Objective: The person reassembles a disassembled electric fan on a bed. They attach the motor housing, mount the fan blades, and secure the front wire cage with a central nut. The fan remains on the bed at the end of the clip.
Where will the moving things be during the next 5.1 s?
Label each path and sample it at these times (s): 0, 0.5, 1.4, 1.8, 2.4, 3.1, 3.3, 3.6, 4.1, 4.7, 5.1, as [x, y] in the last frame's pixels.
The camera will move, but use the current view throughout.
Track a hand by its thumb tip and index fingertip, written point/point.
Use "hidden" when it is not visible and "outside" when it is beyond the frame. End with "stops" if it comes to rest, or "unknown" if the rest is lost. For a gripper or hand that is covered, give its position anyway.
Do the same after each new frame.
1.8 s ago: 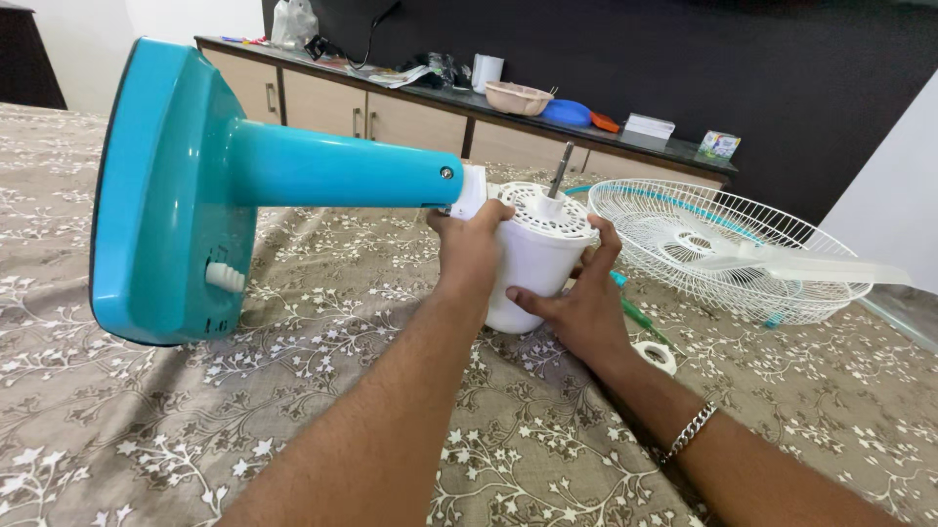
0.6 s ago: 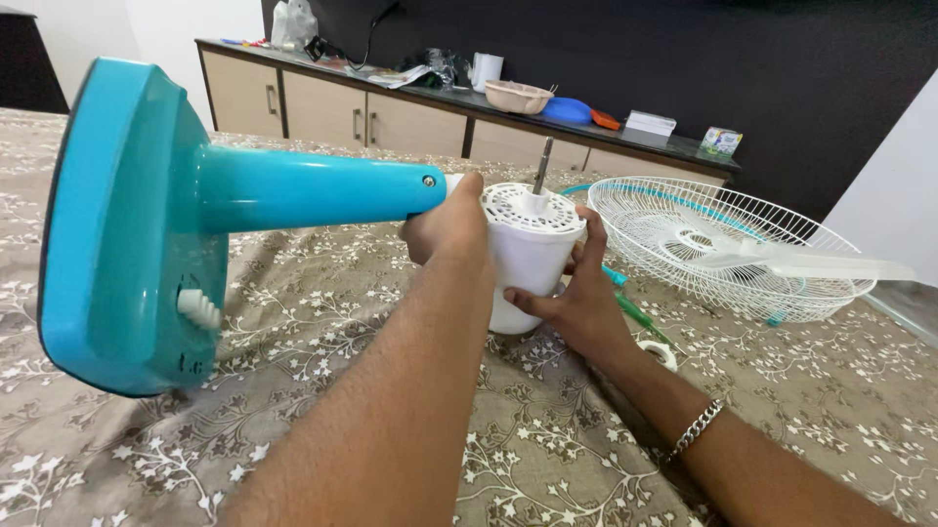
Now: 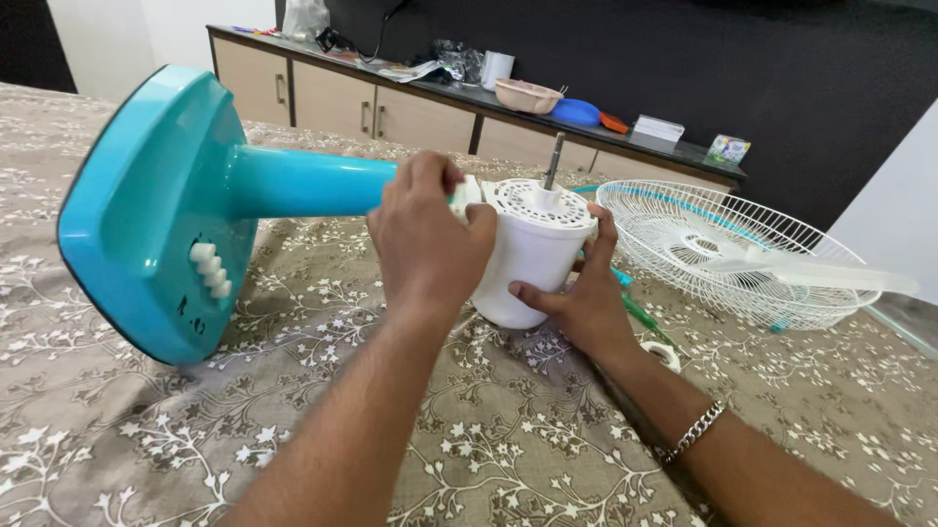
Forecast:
teal table fan body with white motor: [305, 183] [275, 208] [285, 261] [280, 256] [294, 263] [284, 264] [278, 262] [279, 259] [258, 233] [290, 253] [295, 256]
left hand: [475, 210]/[452, 181] [431, 266]/[435, 213] [567, 253]/[523, 200] [561, 243]/[519, 183] [563, 257]/[534, 204] [558, 267]/[523, 179] [559, 266]/[526, 180] [490, 270]/[480, 212] [485, 227]/[479, 176] [554, 247]/[499, 184] [554, 241]/[513, 166]
right hand: [513, 291]/[594, 207] [512, 292]/[595, 202] [514, 293]/[587, 202] [517, 291]/[584, 201] [520, 293]/[536, 235] [513, 292]/[580, 203] [518, 295]/[578, 204] [518, 300]/[588, 216] [510, 255]/[585, 157] [502, 294]/[566, 201] [504, 300]/[529, 228]

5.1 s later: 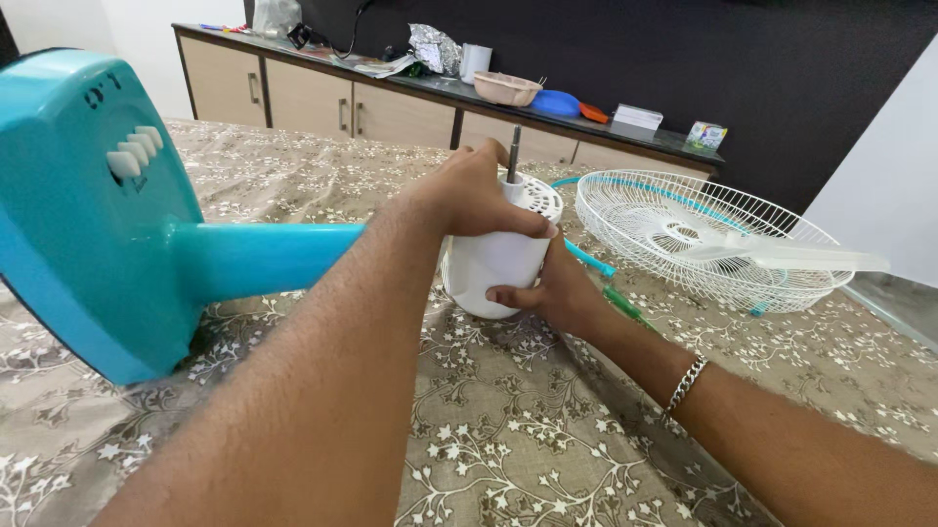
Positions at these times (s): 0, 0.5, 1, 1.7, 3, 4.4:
teal table fan body with white motor: [274, 259] [286, 236] [274, 243] [305, 217] [305, 218] [312, 216]
translucent three-blade fan propeller: [739, 246] [739, 246] [739, 246] [739, 246] [739, 246] [744, 165]
left hand: [537, 237]/[495, 163] [536, 264]/[529, 147] [378, 205]/[326, 238] [358, 196]/[356, 207] [505, 270]/[479, 181] [528, 275]/[489, 187]
right hand: [489, 298]/[512, 226] [495, 269]/[550, 181] [499, 291]/[558, 202] [506, 296]/[560, 210] [536, 270]/[569, 200] [745, 201]/[750, 181]

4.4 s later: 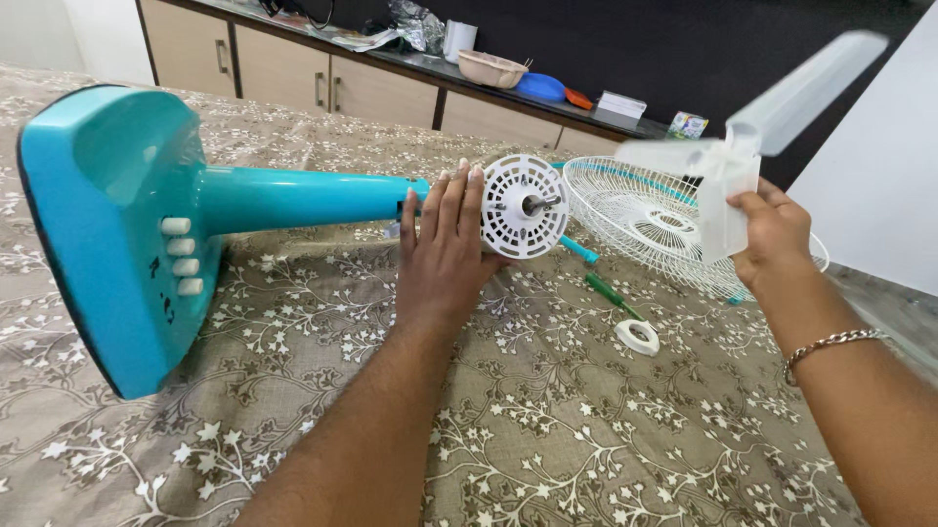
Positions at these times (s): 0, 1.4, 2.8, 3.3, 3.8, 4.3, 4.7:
teal table fan body with white motor: [286, 198] [274, 201] [272, 198] [274, 196] [299, 182] [302, 188] [300, 179]
translucent three-blade fan propeller: [733, 158] [570, 191] [543, 196] [545, 198] [546, 201] [546, 205] [553, 210]
left hand: [513, 264]/[475, 172] [485, 209]/[465, 168] [498, 257]/[477, 204] [494, 260]/[470, 208] [465, 240]/[462, 168] [561, 238]/[515, 201] [580, 208]/[532, 161]
right hand: [731, 194]/[736, 173] [599, 281]/[609, 234] [570, 265]/[573, 199] [538, 242]/[529, 222] [552, 208]/[533, 201] [555, 242]/[536, 238] [557, 237]/[537, 234]

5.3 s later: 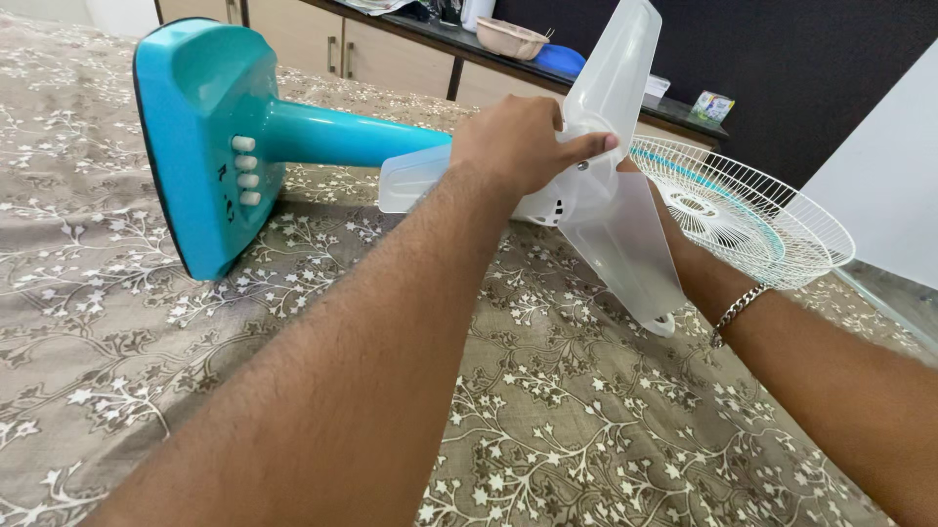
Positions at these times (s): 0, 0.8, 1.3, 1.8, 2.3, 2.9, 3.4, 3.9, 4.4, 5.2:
translucent three-blade fan propeller: [580, 171] [567, 174] [571, 169] [571, 169] [569, 192] [680, 105] [601, 112] [570, 135] [605, 122] [605, 122]
white wire rear fan grille: [692, 205] [692, 205] [692, 205] [692, 205] [692, 205] [692, 205] [692, 205] [692, 205] [693, 205] [742, 204]
left hand: [619, 145]/[553, 129] [402, 147]/[392, 185] [399, 217]/[432, 178] [532, 204]/[519, 188] [525, 215]/[519, 199] [530, 232]/[485, 198] [536, 236]/[482, 195] [535, 235]/[482, 194] [538, 234]/[480, 197] [542, 233]/[475, 200]
right hand: [593, 177]/[568, 176] [592, 171]/[568, 163] [594, 181]/[576, 157] [581, 196]/[571, 160] [624, 261]/[607, 241] [718, 159]/[709, 175] [639, 123]/[631, 128] [596, 136]/[599, 133] [664, 230]/[664, 210] [738, 186]/[759, 182]

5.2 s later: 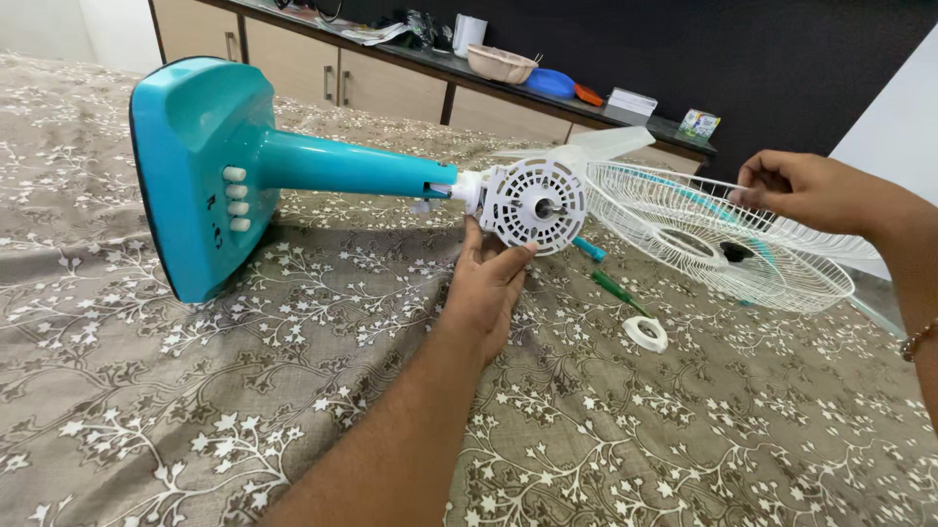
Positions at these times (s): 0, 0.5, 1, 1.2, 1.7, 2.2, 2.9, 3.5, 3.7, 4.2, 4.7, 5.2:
teal table fan body with white motor: [331, 165] [326, 161] [324, 158] [325, 161] [317, 151] stops
white wire rear fan grille: [725, 222] [750, 195] [761, 25] [610, 55] [572, 146] [562, 112] [522, 110] [522, 122] [508, 132] [516, 139] [510, 141] [502, 145]
left hand: [535, 252]/[470, 221] [530, 263]/[476, 209] [522, 252]/[473, 206] [526, 255]/[480, 210] [478, 185]/[514, 179] [454, 170]/[494, 166] [447, 167]/[496, 161] [366, 137]/[397, 151] [343, 154]/[408, 153] [368, 157]/[401, 152] [407, 186]/[389, 182] [431, 211]/[415, 224]
right hand: [728, 201]/[749, 197] [802, 226]/[814, 179] [843, 264]/[869, 214] [723, 355]/[748, 313] [620, 367]/[628, 356] [613, 298]/[619, 286] [614, 249]/[618, 230] [611, 267]/[603, 239] [609, 278]/[598, 252] [607, 265]/[579, 239] [544, 114]/[540, 86] [541, 107]/[538, 105]

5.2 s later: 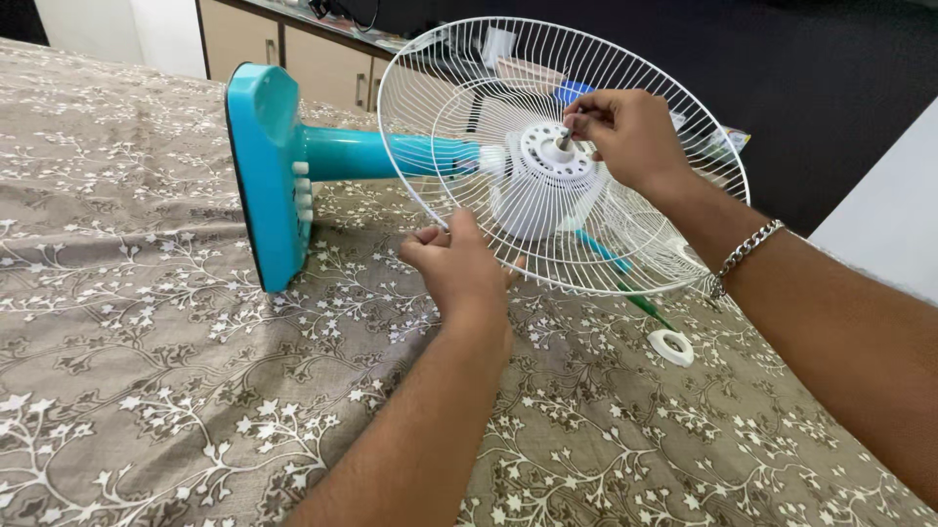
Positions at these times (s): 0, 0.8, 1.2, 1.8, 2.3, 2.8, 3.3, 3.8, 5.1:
white wire rear fan grille: [557, 152] [556, 157] [551, 156] [556, 163] [565, 182] [561, 185] [565, 191] [564, 187] [559, 177]
left hand: [464, 217]/[447, 229] [495, 244]/[440, 248] [471, 243]/[432, 232] [510, 199]/[476, 148] [587, 185]/[575, 154] [586, 173]/[577, 171] [592, 176]/[583, 176] [583, 175]/[578, 173] [574, 183]/[571, 164]
right hand: [573, 121]/[569, 119] [571, 125]/[564, 124] [570, 128]/[562, 126] [573, 134]/[567, 127] [595, 145]/[597, 133] [685, 176]/[750, 136] [712, 204]/[717, 202] [736, 272]/[715, 269] [685, 322]/[672, 310]

